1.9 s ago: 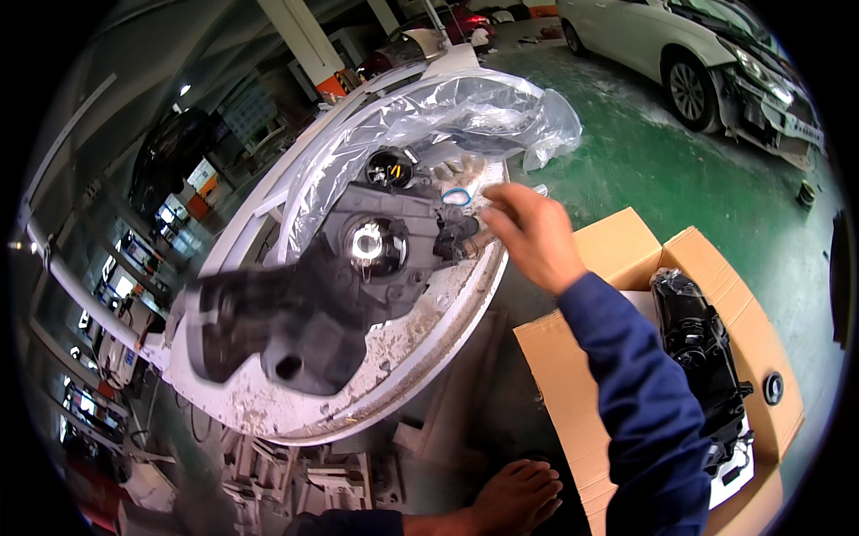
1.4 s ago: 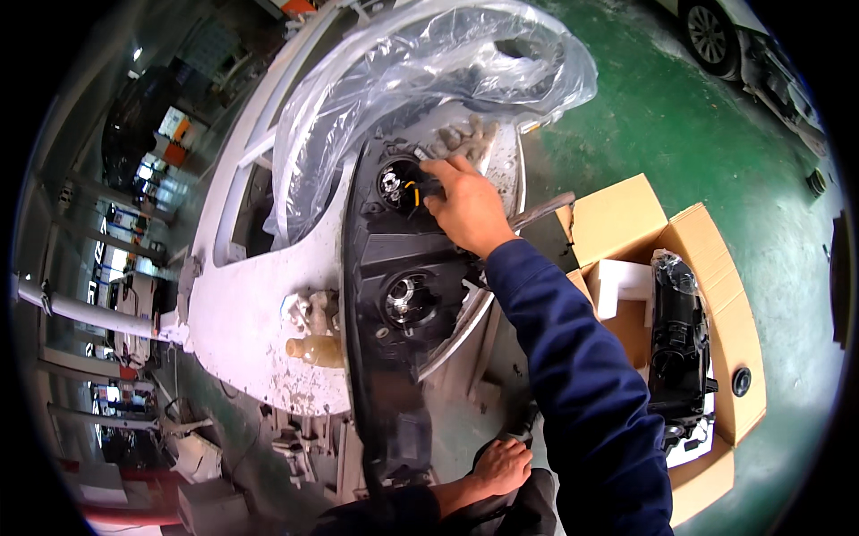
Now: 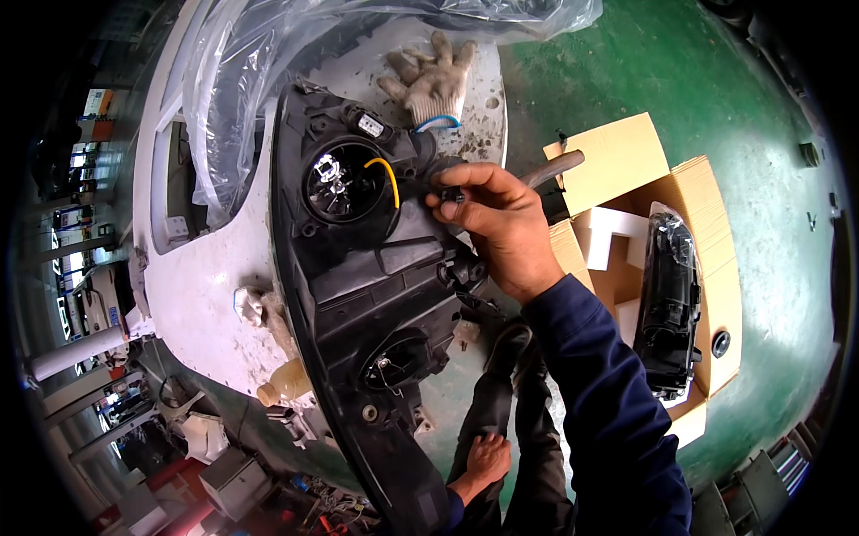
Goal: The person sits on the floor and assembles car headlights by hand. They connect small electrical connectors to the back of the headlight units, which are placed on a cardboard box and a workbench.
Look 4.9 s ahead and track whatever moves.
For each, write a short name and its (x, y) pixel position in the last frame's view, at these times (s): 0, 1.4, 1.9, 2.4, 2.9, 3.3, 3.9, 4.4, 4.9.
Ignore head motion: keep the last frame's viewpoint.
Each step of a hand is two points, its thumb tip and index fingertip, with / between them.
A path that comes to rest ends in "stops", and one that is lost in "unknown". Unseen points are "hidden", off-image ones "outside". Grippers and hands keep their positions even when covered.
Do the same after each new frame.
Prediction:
small black electrical connector: (451, 196) (452, 176) (450, 180) (453, 181) (452, 180) (456, 182) (449, 193) (434, 203) hidden
left hand: (506, 451)/(502, 451) (508, 449)/(503, 448) (509, 448)/(504, 448) (509, 448)/(504, 448) (508, 448)/(502, 448) (507, 448)/(501, 448) (504, 446)/(498, 445) (496, 449)/(490, 448) (498, 444)/(498, 432)
right hand: (449, 210)/(442, 177) (458, 185)/(448, 157) (472, 172)/(444, 168) (474, 175)/(446, 168) (473, 177)/(447, 162) (469, 189)/(451, 165) (460, 202)/(453, 178) (443, 225)/(443, 184) (478, 249)/(489, 226)

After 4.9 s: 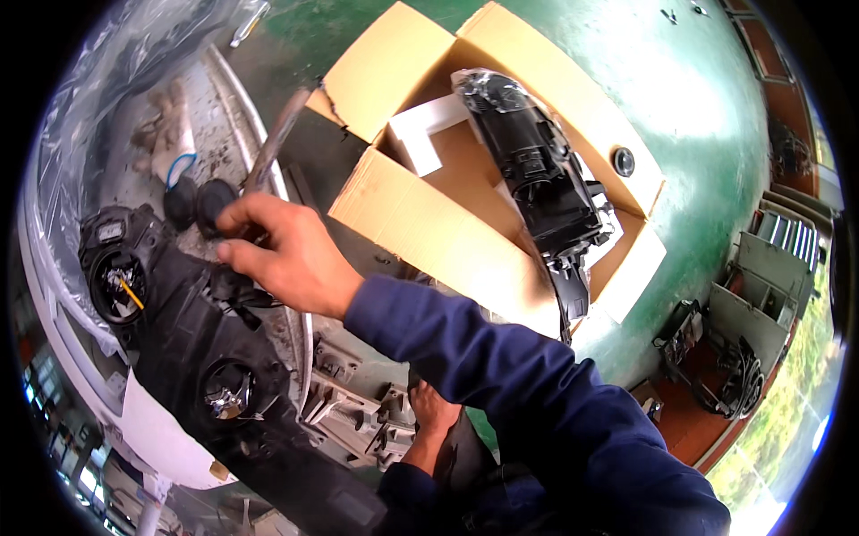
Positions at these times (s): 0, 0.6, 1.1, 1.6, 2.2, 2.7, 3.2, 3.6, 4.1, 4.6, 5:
black headlight unit with protective film: (534, 174) (534, 174) (563, 209) (561, 202) (553, 190) (543, 189) stops
left hand: (457, 384)/(449, 373) (455, 369)/(451, 359) (471, 377)/(465, 364) (455, 372)/(451, 364) (490, 347)/(488, 336) (516, 201)/(517, 176) (538, 186)/(539, 168) (540, 204)/(542, 167) (538, 205)/(545, 169) (535, 199)/(537, 182) (533, 191)/(532, 175)
right hand: (225, 253)/(230, 225) (526, 295)/(526, 281) (542, 260)/(549, 259) (535, 251)/(539, 247) (514, 189)/(517, 178) (552, 171)/(543, 162) (558, 183)/(546, 174) (556, 208)/(557, 192) (557, 209)/(558, 192) (559, 206)/(562, 192) (550, 206)/(557, 190)

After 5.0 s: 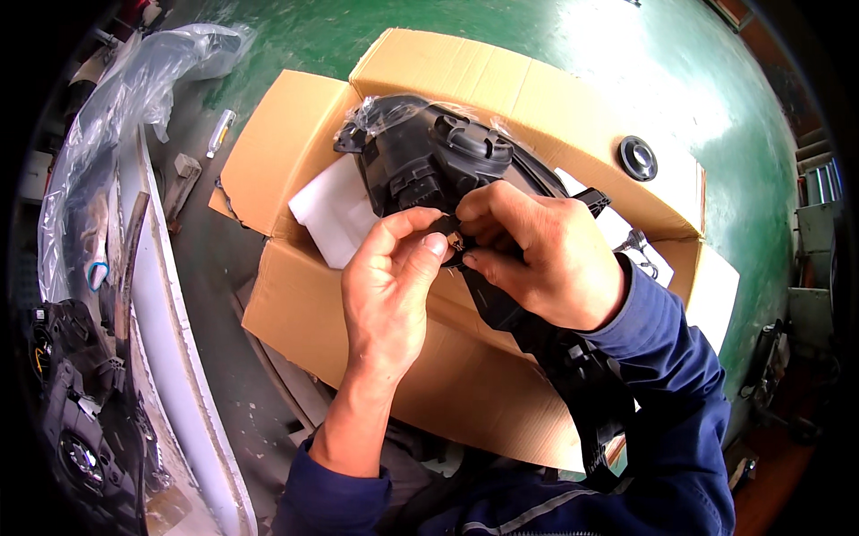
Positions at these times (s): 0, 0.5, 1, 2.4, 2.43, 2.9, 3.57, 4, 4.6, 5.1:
small black electrical connector: (450, 230) (454, 228) (453, 232) (453, 230) (451, 230) (424, 222) (444, 227) (446, 229) (439, 227) (438, 230)
left hand: (439, 238)/(435, 212) (443, 236)/(443, 211) (449, 246)/(445, 206) (447, 243)/(454, 202) (445, 243)/(452, 202) (429, 236)/(422, 199) (450, 247)/(439, 209) (453, 246)/(443, 208) (446, 246)/(428, 200) (440, 259)/(431, 205)
right hand: (486, 256)/(476, 219) (484, 233)/(482, 220) (484, 231)/(477, 218) (487, 231)/(478, 218) (486, 230)/(478, 218) (486, 238)/(467, 207) (482, 228)/(471, 215) (484, 229)/(473, 221) (481, 242)/(470, 229) (474, 256)/(467, 234)

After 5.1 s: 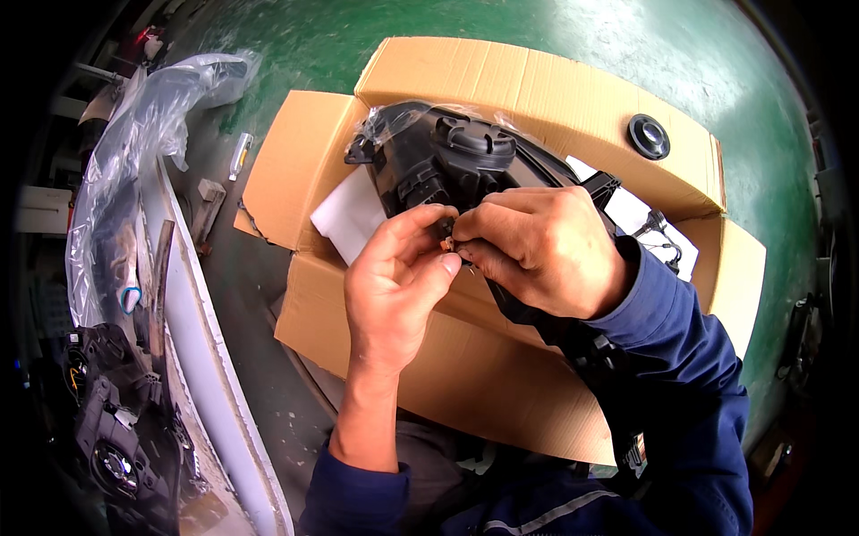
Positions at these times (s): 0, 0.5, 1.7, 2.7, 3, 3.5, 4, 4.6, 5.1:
small black electrical connector: (446, 230) (439, 234) (445, 224) (448, 239) (448, 241) (451, 240) (452, 244) (460, 242) hidden
left hand: (451, 259)/(438, 207) (440, 257)/(437, 209) (411, 228)/(436, 209) (429, 245)/(442, 219) (431, 244)/(446, 217) (440, 248)/(450, 217) (451, 259)/(445, 215) (455, 258)/(452, 212) (466, 257)/(464, 211)
right hand: (483, 253)/(472, 232) (480, 256)/(468, 226) (479, 236)/(466, 210) (478, 263)/(465, 227) (479, 262)/(467, 230) (482, 262)/(472, 229) (482, 264)/(468, 231) (489, 265)/(477, 233) (488, 257)/(481, 233)

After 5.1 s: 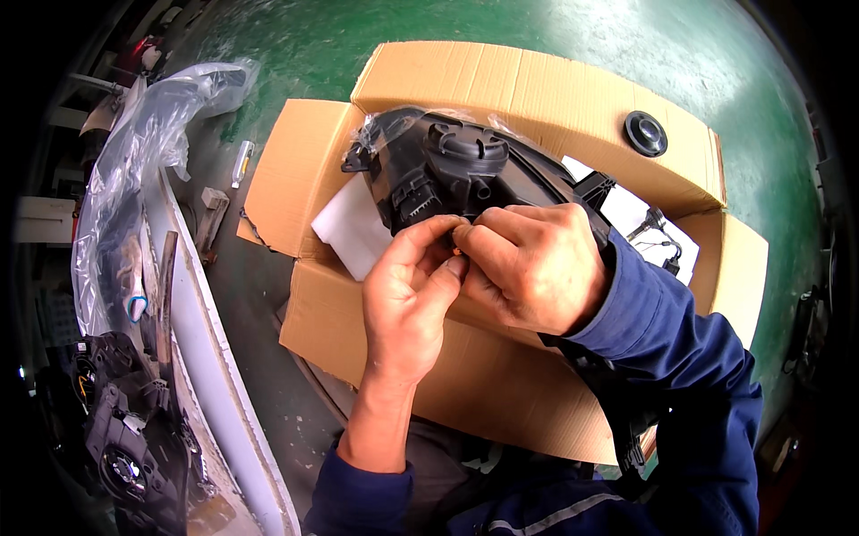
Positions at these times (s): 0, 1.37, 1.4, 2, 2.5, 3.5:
small black electrical connector: hidden (450, 257) (449, 258) (457, 261) (449, 249) (460, 239)
left hand: (459, 262)/(456, 217) (432, 243)/(446, 233) (433, 243)/(447, 234) (436, 251)/(449, 235) (431, 253)/(439, 228) (432, 252)/(437, 221)
right hand: (481, 262)/(472, 239) (474, 283)/(490, 269) (473, 287)/(491, 272) (483, 266)/(488, 259) (474, 282)/(482, 251) (480, 223)/(489, 236)

